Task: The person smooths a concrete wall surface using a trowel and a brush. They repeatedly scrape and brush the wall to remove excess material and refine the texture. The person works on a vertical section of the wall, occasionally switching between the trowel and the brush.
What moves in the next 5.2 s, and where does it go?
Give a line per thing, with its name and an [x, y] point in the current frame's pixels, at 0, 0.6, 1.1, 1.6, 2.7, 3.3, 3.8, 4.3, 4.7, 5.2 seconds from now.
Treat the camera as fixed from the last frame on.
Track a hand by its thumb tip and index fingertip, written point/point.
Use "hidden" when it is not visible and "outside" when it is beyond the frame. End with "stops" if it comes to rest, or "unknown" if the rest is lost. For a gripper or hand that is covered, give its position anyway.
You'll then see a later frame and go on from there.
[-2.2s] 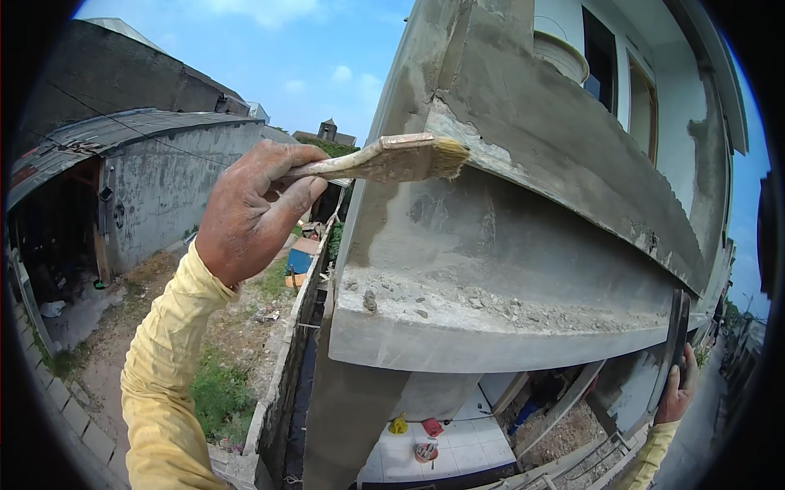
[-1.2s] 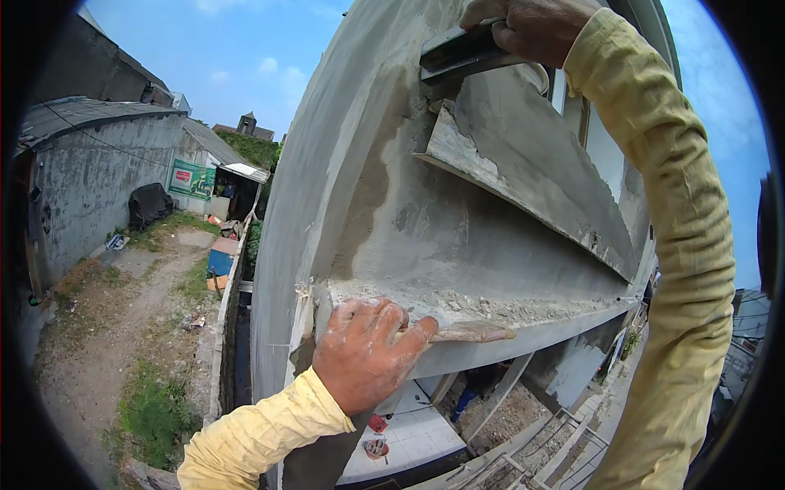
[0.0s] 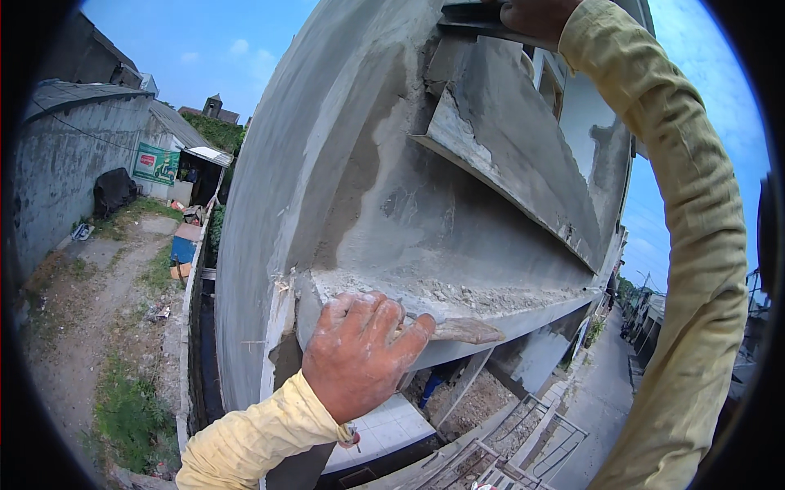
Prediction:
black plastering trowel: [488, 20] [492, 20] [484, 48] [515, 48] [476, 112] [528, 78] [505, 47] [488, 34] [524, 16] [548, 15]
right hand: [488, 22]/outside [499, 28]/outside [495, 43]/[466, 5] [528, 59]/[541, 23] [500, 144]/[502, 93] [541, 98]/[545, 59] [520, 74]/[522, 30] [512, 60]/[503, 22] [565, 26]/outside outside

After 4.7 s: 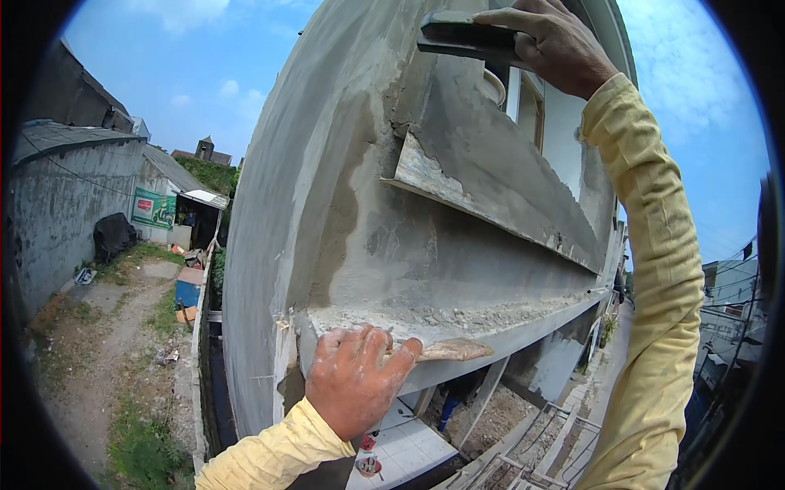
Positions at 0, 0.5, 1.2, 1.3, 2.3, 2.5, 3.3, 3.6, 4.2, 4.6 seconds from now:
worn wooden paintbrush: [451, 350] [456, 354] [465, 287] [435, 161] [402, 21] [423, 9] [436, 299] [457, 309] stops
black plastering trowel: [481, 40] [505, 33] [534, 26] [561, 53] [628, 137] [617, 149] [469, 5] [444, 3] [431, 79] [432, 83]
left hand: [401, 361]/[411, 345] [403, 365]/[419, 349] [392, 325]/[397, 295] [366, 223]/[365, 183] [370, 31]/[367, 21] [406, 9]/[402, 2] [368, 355]/[379, 316] [396, 360]/[407, 325] stops
right hand: [521, 42]/[481, 16] outside [564, 44]/[547, 11] [586, 72]/[572, 39] [655, 159]/[644, 121] [646, 171]/[635, 135] [499, 10]/outside [453, 9]/[435, 2] [441, 75]/[433, 70] [451, 27]/[441, 25]

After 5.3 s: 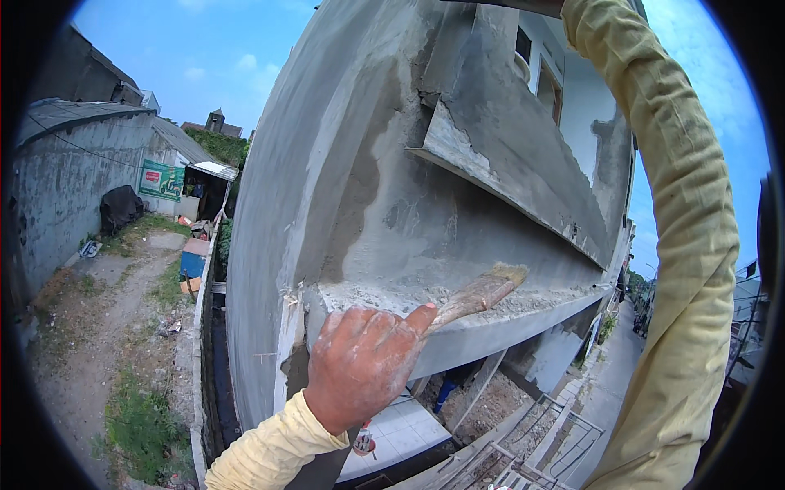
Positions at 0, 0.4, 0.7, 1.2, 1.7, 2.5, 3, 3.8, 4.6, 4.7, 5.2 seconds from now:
worn wooden paintbrush: [475, 296] [469, 291] [473, 294] [472, 293] [473, 291] [426, 17] [398, 63] [408, 20] [354, 116] [380, 54] [368, 111]
black plastering trowel: [455, 62] [455, 67] [472, 11] [447, 69] [516, 81] [604, 111] [613, 141] [609, 172] [605, 182] stops
left hand: [411, 345]/[427, 310] [406, 343]/[421, 309] [409, 344]/[424, 308] [406, 346]/[424, 308] [406, 342]/[425, 305] [418, 10]/[407, 3] [387, 65]/[367, 49] [383, 25]/[368, 14] [332, 129]/[315, 106] [351, 76]/[333, 56] [354, 108]/[331, 86]
right hand: outside [476, 46]/[473, 46] [481, 13]/[476, 10] [468, 50]/[469, 49] [516, 1]/outside [624, 118]/[617, 89] [629, 145]/[625, 117] [632, 187]/[632, 161] [629, 198]/[626, 170] stops

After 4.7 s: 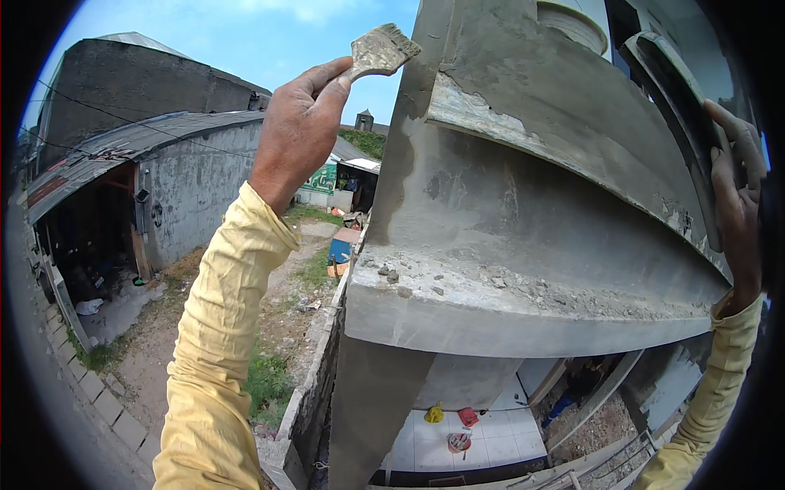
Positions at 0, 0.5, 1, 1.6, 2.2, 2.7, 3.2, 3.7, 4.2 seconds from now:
worn wooden paintbrush: [377, 54] [379, 101] [414, 45] [363, 217] [499, 286] [502, 295] [508, 304] [506, 321] [517, 327]
black plastering trowel: [687, 125] [679, 126] [666, 136] [609, 69] [478, 65] outside [458, 27] outside outside
left hand: [346, 81]/[348, 67] [351, 104]/[351, 90] [393, 54]/[391, 48] [311, 268]/[324, 233] [433, 337]/[458, 298] [435, 341]/[462, 312] [430, 349]/[458, 323] [424, 353]/[459, 333] [440, 356]/[465, 342]
right hand: [724, 153]/[706, 106] [722, 154]/[703, 104] [713, 163]/[694, 115] [651, 86]/[622, 42] [528, 88]/[499, 44] outside outside outside outside

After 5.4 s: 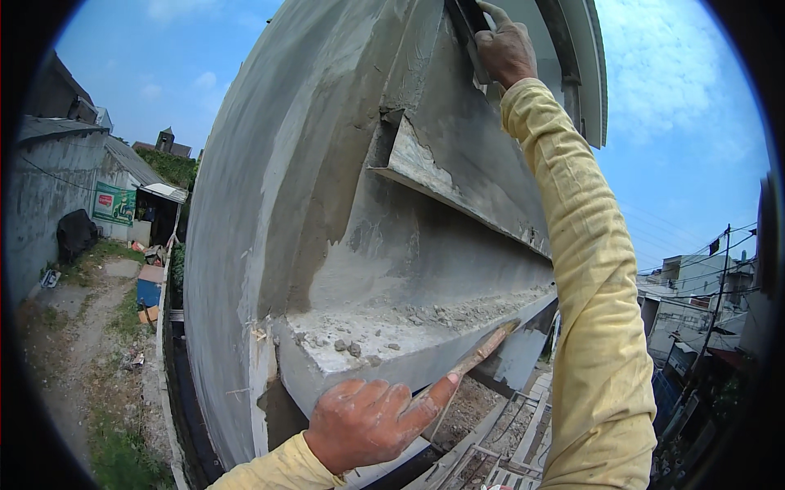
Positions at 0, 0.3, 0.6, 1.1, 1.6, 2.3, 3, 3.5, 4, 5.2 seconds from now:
black plastering trowel: [473, 32] outside [453, 28] [475, 45] [482, 63] [473, 54] [465, 52] [511, 43] [454, 73] [469, 69]
right hand: [491, 32]/[492, 10] [497, 2]/outside [463, 40]/[424, 35] [500, 57]/[495, 24] [497, 81]/[494, 52] [488, 56]/[490, 24] [477, 58]/[482, 25] [537, 57]/[528, 20] [495, 55]/[461, 25] [481, 81]/[483, 48]

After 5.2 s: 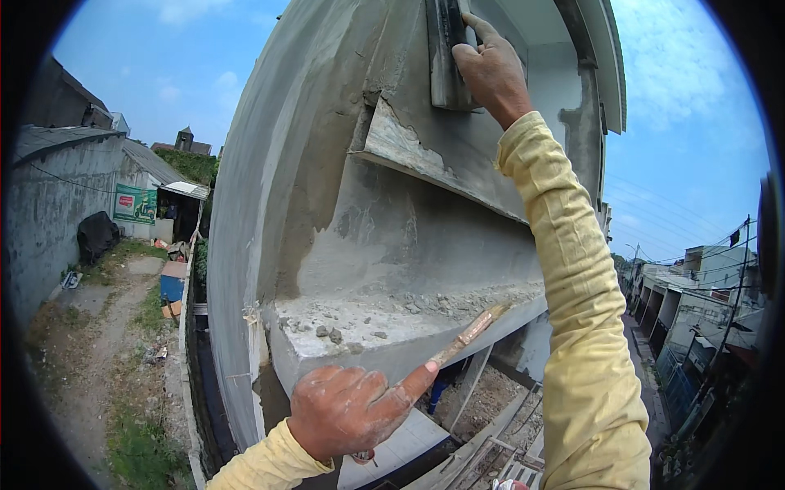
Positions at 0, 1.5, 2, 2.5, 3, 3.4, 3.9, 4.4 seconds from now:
worn wooden paintbrush: [469, 333] [443, 2] [414, 252] [417, 293] [427, 302] [432, 307] [432, 312] [427, 316]
black plastering trowel: [450, 47] [561, 250] [503, 126] [421, 80] [435, 19] [446, 20] [438, 16] [450, 28]
left hand: [392, 393]/[427, 364] [438, 9]/outside [376, 332]/[375, 275] [380, 369]/[391, 324] [380, 384]/[378, 338] [380, 389]/[379, 341] [378, 394]/[374, 347] [377, 395]/[368, 352]
right hand: [461, 57]/[464, 25] [574, 269]/[577, 233] [518, 124]/[529, 101] [438, 70]/[451, 38] [444, 3]/outside [453, 6]/outside [443, 4]/outside [455, 20]/[474, 8]

